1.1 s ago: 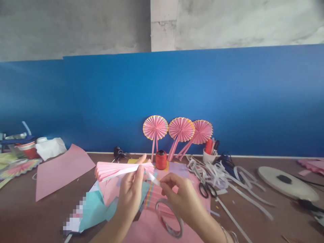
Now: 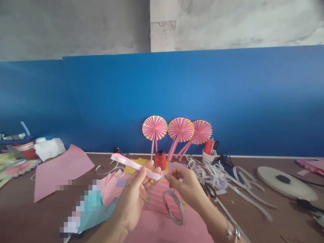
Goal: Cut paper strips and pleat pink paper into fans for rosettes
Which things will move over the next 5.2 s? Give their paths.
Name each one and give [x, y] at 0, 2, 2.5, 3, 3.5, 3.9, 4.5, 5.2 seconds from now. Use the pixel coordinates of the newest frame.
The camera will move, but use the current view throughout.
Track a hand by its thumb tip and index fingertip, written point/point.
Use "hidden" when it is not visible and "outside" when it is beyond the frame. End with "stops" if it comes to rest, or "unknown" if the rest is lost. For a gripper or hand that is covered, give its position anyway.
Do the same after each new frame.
pleated pink paper: [136, 167] [125, 171] [164, 192] [157, 185] [162, 188] [142, 169] [146, 168] [142, 164]
roll of white tape: [174, 207] [173, 223] [183, 220] [176, 194] [172, 199] [158, 179] [160, 190] [167, 172]
left hand: [144, 166]/[149, 160] [141, 179]/[151, 184] [175, 198]/[179, 214] [165, 190]/[170, 203] [166, 189]/[168, 214] [146, 174]/[152, 192] [149, 173]/[152, 188] [146, 168]/[155, 171]
right hand: [167, 175]/[169, 181] [169, 172]/[167, 184] [177, 167]/[174, 163] [177, 174]/[171, 159] [186, 158]/[183, 149] [181, 159]/[175, 161] [173, 181]/[165, 157] [170, 166]/[166, 172]

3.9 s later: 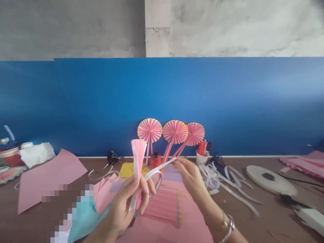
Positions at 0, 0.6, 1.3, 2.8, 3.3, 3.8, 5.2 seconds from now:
pleated pink paper: [137, 172] [142, 172] [137, 167] [150, 183] [154, 184] [157, 177] [150, 173]
roll of white tape: [153, 182] [155, 193] [162, 175] hidden hidden [192, 189] hidden
left hand: [141, 177]/[147, 195] [144, 177]/[147, 191] [141, 171]/[150, 174] [137, 167]/[142, 168] [150, 174]/[150, 187] [143, 170]/[142, 174] [124, 158]/[131, 160]
right hand: [176, 162]/[170, 163] [168, 183]/[160, 160] [165, 169]/[162, 174] [159, 198]/[161, 196] [157, 187]/[159, 200] [171, 181]/[171, 190] [164, 179]/[167, 185]

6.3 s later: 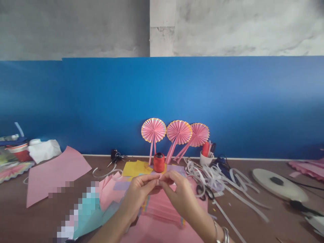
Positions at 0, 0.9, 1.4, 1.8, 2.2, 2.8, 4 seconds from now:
pleated pink paper: [158, 180] [158, 185] [158, 186] [158, 185] stops
left hand: [161, 179]/[163, 177] [162, 180]/[157, 185] [163, 182]/[158, 187] [162, 182]/[156, 182] [163, 184]/[157, 182] [161, 188]/[156, 181] [160, 187]/[158, 181]
right hand: [163, 182]/[162, 186] [163, 186]/[160, 191] [163, 188]/[159, 193] [165, 187]/[160, 193] [165, 189]/[160, 193] [164, 188]/[159, 193] [166, 190]/[162, 193]

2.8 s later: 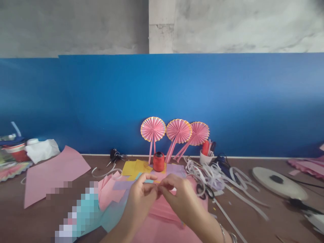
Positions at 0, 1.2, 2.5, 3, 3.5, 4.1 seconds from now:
pleated pink paper: [157, 185] [158, 183] [139, 158] [140, 159] [142, 158] [143, 158]
pleated pink paper with striped edges: [161, 207] [161, 207] [161, 207] [161, 207] [161, 207] [163, 200]
left hand: [160, 188]/[156, 181] [160, 186]/[157, 181] [130, 160]/[125, 158] stops
right hand: [163, 188]/[159, 192] [165, 190]/[162, 192] [189, 169]/[185, 175] [187, 184]/[176, 176] [195, 170]/[189, 164] [170, 205]/[165, 199]

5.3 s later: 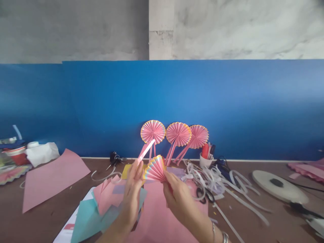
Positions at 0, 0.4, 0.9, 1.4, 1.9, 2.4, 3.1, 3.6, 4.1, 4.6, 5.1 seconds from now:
pleated pink paper: [145, 153] [155, 157] [155, 159] [169, 170] [166, 169] [159, 165] [158, 166] [157, 174] [144, 192] [150, 182] [148, 205]
pleated pink paper with striped edges: [159, 175] [151, 183] [149, 198] [154, 212] [153, 211] [153, 203] [155, 201] [176, 177] [171, 181] [171, 192] [179, 192]
left hand: [140, 174]/[136, 160] [157, 186]/[153, 167] [151, 180]/[153, 171] [160, 196]/[162, 190] [154, 194]/[159, 181] [154, 182]/[155, 175] [152, 190]/[152, 188] [147, 176]/[154, 171] [152, 177]/[159, 178] [160, 179]/[163, 178] [148, 171]/[152, 171]
right hand: [168, 183]/[159, 178] [161, 193]/[152, 179] [160, 191]/[157, 197] [159, 195]/[155, 199] [174, 179]/[171, 185] [166, 182]/[161, 180] [156, 200]/[148, 188] [175, 180]/[173, 171] [173, 186]/[167, 169] [168, 190]/[164, 170] [171, 179]/[165, 172]

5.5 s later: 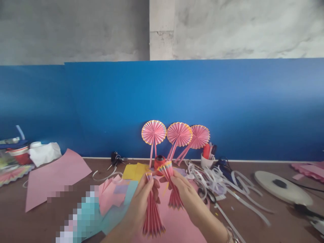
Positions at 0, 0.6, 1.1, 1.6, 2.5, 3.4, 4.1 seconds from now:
pleated pink paper with striped edges: [172, 185] [168, 194] [166, 201] [176, 202] [172, 197] [170, 202] [167, 203]
right hand: [173, 178]/[164, 179] [162, 185]/[157, 173] [159, 188]/[154, 178] [165, 187]/[164, 190] [164, 180]/[159, 172] [160, 185]/[154, 183] [158, 189]/[153, 181]

